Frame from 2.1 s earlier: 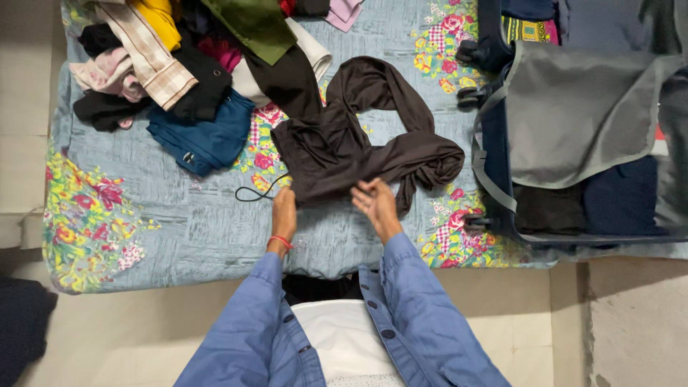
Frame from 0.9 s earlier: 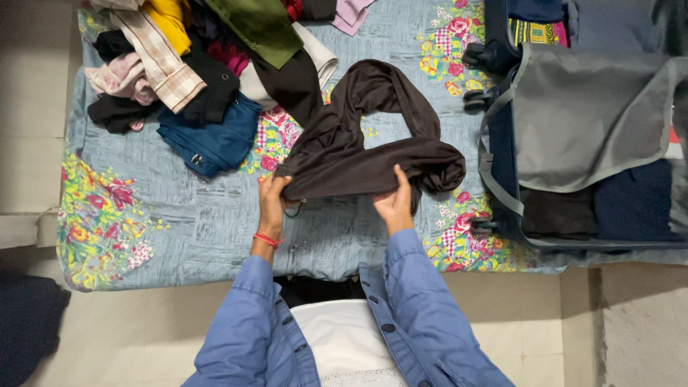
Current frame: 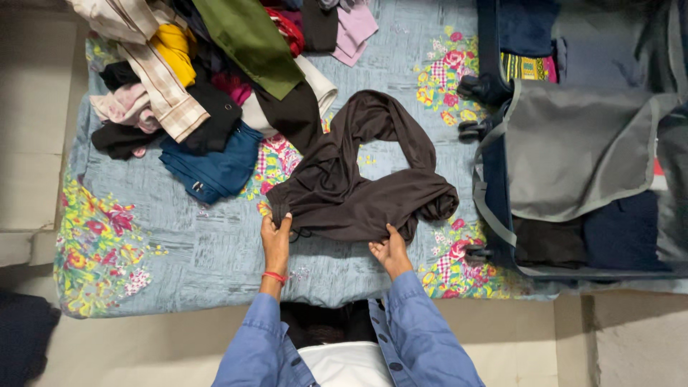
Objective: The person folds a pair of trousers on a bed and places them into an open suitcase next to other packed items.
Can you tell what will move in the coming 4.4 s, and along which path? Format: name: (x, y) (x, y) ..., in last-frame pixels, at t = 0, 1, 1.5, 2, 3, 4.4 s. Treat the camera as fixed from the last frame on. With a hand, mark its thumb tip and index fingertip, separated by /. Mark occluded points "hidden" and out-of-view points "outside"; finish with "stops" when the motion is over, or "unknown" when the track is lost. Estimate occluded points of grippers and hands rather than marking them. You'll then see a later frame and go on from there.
dark brown trousers: (344, 196) (365, 181) (370, 187) (380, 153) (383, 194) (388, 182)
left hand: (288, 215)/(285, 214) (318, 199)/(307, 189) (338, 210)/(317, 183) (301, 156)/(277, 129) (347, 222)/(337, 204) (345, 181)/(339, 172)
right hand: (387, 220)/(378, 223) (441, 200)/(433, 208) (445, 207)/(439, 205) (469, 181)/(472, 157) (417, 252)/(412, 203) (424, 205)/(426, 206)

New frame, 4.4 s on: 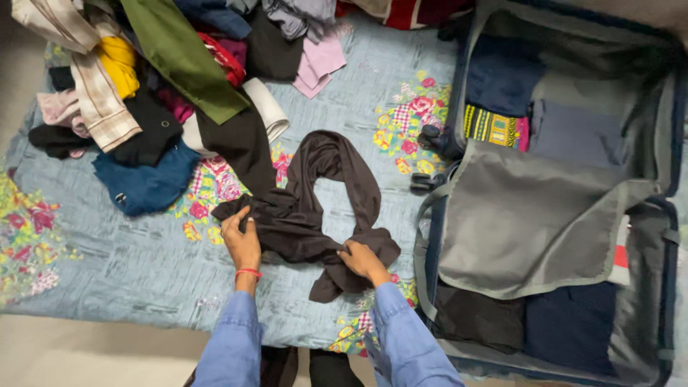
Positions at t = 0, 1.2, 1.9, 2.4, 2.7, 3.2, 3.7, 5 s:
dark brown trousers: (303, 224) (307, 229) (295, 231) (299, 224) (298, 225) (289, 218) (280, 227) (218, 257)
left hand: (251, 218)/(247, 208) (280, 206)/(280, 194) (262, 226)/(262, 213) (269, 215)/(251, 202) (272, 234)/(251, 215) (252, 227)/(246, 219) (246, 235)/(242, 222) (213, 279)/(190, 257)
right hand: (339, 252)/(345, 252) (340, 238)/(344, 236) (330, 253)/(334, 251) (329, 242)/(338, 240) (316, 249)/(333, 231) (307, 246)/(324, 231) (296, 251)/(310, 241) (233, 282)/(239, 275)

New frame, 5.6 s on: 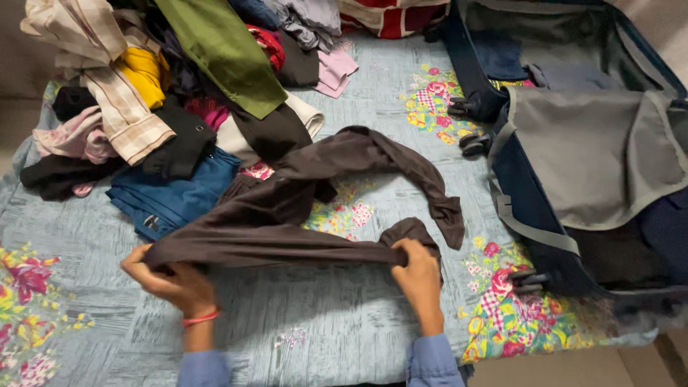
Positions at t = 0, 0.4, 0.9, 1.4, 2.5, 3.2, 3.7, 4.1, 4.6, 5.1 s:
dark brown trousers: (285, 215) (304, 229) (301, 197) (301, 252) (306, 258) (233, 233) (253, 242) (259, 240) (257, 239) (262, 233)
left hand: (175, 240)/(165, 244) (191, 263)/(188, 247) (96, 237)/(104, 219) (167, 294)/(175, 282) (249, 218)/(248, 204) (55, 169)/(27, 167) (232, 181)/(229, 166) (209, 153)/(203, 147) (138, 130)/(131, 121) (139, 153)/(137, 135)
right hand: (399, 265)/(398, 247) (475, 232)/(484, 225) (501, 184)/(501, 169) (476, 281)/(455, 263) (414, 242)/(418, 226) (466, 163)/(471, 159) (429, 171)/(429, 160) (423, 175)/(428, 173) (412, 210)/(420, 186) (445, 200)/(447, 175)

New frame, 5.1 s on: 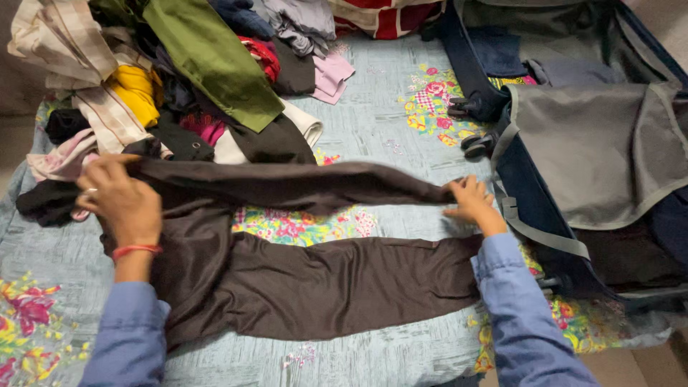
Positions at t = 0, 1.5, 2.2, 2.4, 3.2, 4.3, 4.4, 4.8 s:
dark brown trousers: (263, 258) (266, 264) (274, 262) (281, 260) (293, 270) (279, 276) stops
left hand: (133, 185)/(130, 167) (229, 158)/(223, 153) (302, 189)/(298, 178) (308, 188)/(303, 179) (282, 182)/(278, 170) (383, 322)/(375, 296) stops
right hand: (449, 211)/(450, 185) (471, 183)/(469, 171) (489, 177)/(486, 170) (491, 178)/(490, 170) (494, 173)/(492, 164) (490, 244)/(497, 224) (478, 235)/(481, 224) (490, 240)/(503, 242)

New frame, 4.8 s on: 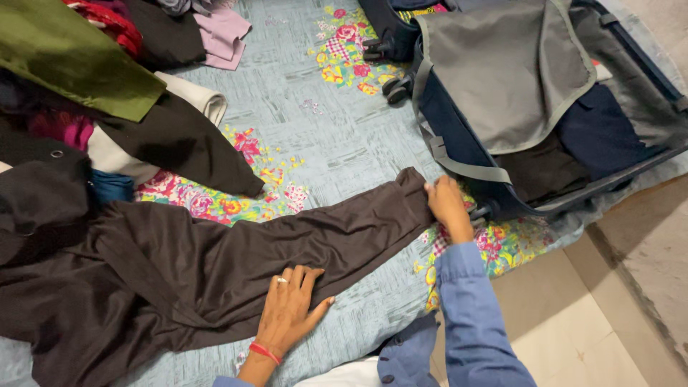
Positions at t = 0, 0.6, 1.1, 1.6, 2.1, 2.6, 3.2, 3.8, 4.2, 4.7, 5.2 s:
dark brown trousers: (210, 274) (213, 272) (213, 270) (206, 274) (193, 274) (206, 276) (208, 274) (203, 275) stops
left hand: (332, 300)/(319, 271) (331, 296)/(326, 283) (328, 292)/(320, 289) (285, 229)/(272, 216) (264, 223)/(251, 221) (343, 295)/(328, 244) (330, 283)/(324, 247) (330, 273)/(328, 243) (316, 249)/(296, 217) stops
right hand: (427, 184)/(439, 184) (405, 214)/(422, 210) (407, 225)/(428, 222) (416, 186)/(431, 191) (407, 176)/(419, 177) (379, 199)/(396, 191) (412, 182)/(420, 181) (400, 180)/(411, 167) (415, 176)/(421, 170) (421, 165)/(426, 166) (408, 167)/(417, 173)

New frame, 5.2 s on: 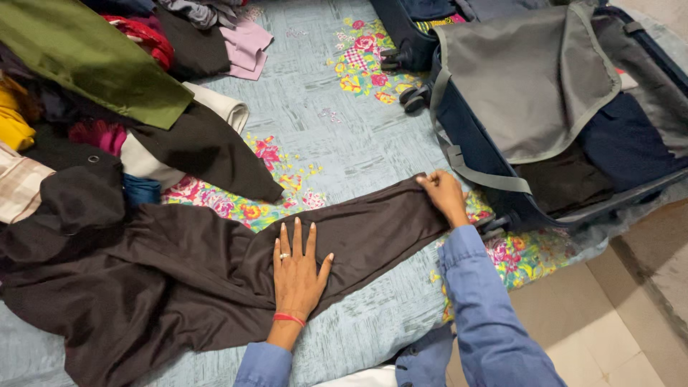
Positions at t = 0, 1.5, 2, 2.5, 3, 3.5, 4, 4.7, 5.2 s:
dark brown trousers: (220, 277) (217, 280) (214, 283) (226, 284) (225, 288) (222, 291) (223, 291) (220, 288) (212, 307)
left hand: (330, 255)/(311, 224) (352, 295)/(347, 290) (328, 253)/(302, 223) (332, 256)/(307, 227) (333, 262)/(307, 233) (329, 263)/(309, 238) (326, 265)/(307, 238) (325, 269)/(308, 242) (274, 269)/(270, 253)
right hand: (422, 175)/(431, 181) (450, 215)/(461, 209) (387, 198)/(408, 176) (389, 201)/(410, 179) (392, 207)/(411, 186) (393, 207)/(410, 186) (393, 209)/(408, 187) (392, 209)/(405, 186) (341, 239)/(344, 209)

